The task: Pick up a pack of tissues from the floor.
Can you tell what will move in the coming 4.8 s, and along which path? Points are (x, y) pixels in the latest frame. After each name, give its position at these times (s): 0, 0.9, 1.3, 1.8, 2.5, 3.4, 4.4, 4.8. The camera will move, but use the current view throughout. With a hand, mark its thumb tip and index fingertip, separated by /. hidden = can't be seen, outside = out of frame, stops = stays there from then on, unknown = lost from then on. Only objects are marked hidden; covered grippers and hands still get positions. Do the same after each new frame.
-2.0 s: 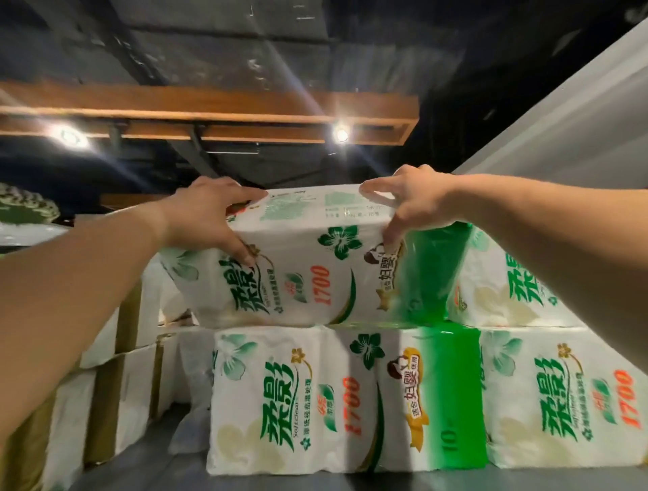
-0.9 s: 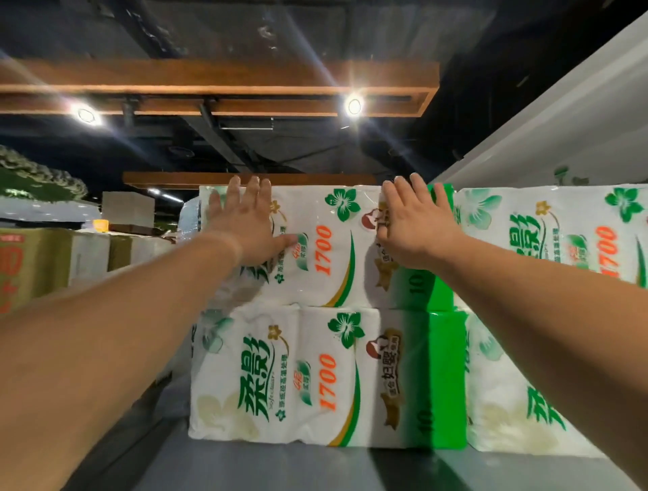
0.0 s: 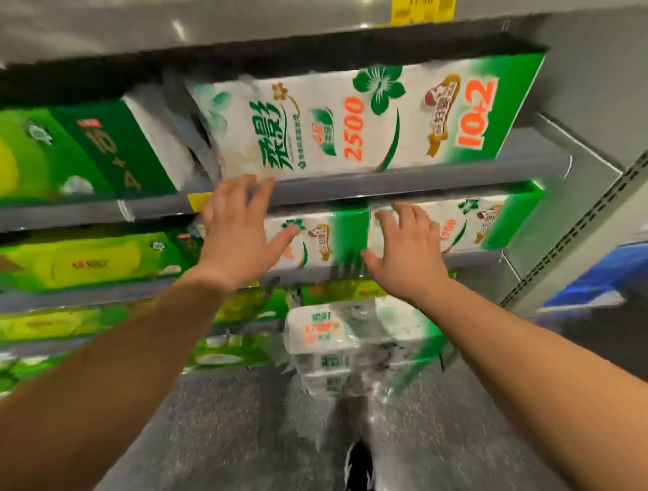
white and green tissue pack: (362, 327) (374, 319) (370, 290) (401, 160) outside outside outside outside
left hand: (295, 225)/(268, 183) (350, 345)/(338, 296) (337, 316)/(330, 254) (322, 166)/(335, 42) unknown
right hand: (362, 253)/(380, 215) (405, 338)/(393, 290) (407, 308)/(395, 251) (492, 153)/(467, 25) unknown

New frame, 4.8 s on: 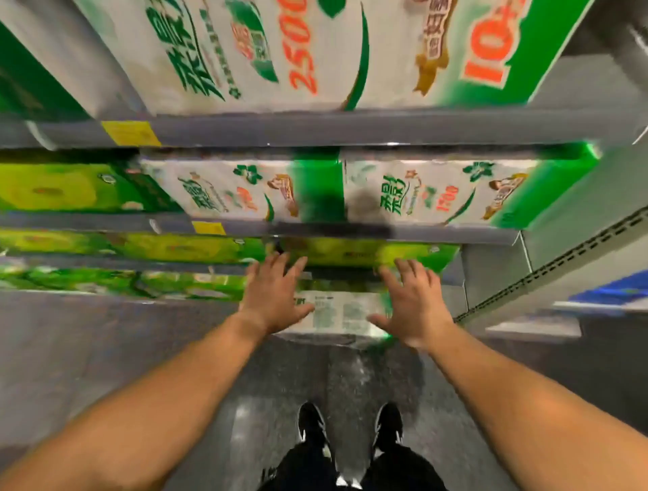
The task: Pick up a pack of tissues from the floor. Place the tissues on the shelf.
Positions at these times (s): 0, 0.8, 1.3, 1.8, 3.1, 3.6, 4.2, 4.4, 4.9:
white and green tissue pack: (334, 316) (337, 313) (294, 273) hidden outside outside outside stops
left hand: (316, 307)/(302, 257) (316, 331)/(313, 286) (257, 299)/(259, 229) unknown
right hand: (366, 318)/(383, 269) (351, 337)/(354, 294) (322, 302)/(318, 237) unknown

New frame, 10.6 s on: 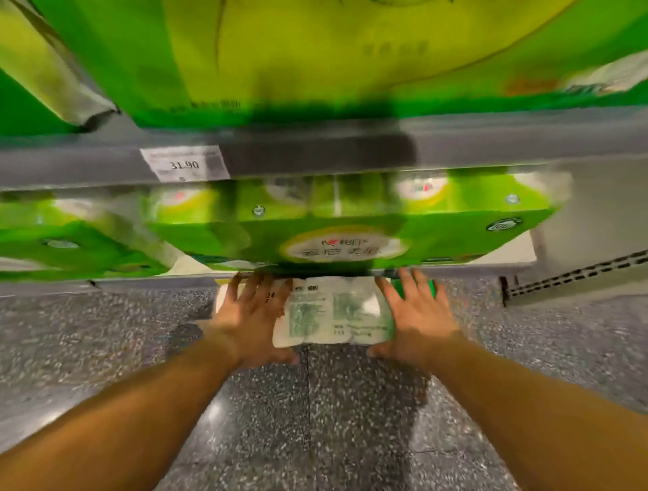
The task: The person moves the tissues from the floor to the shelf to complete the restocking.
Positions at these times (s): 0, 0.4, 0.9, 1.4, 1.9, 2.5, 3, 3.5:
right hand: (363, 346)/(380, 270) (357, 345)/(367, 272) unknown

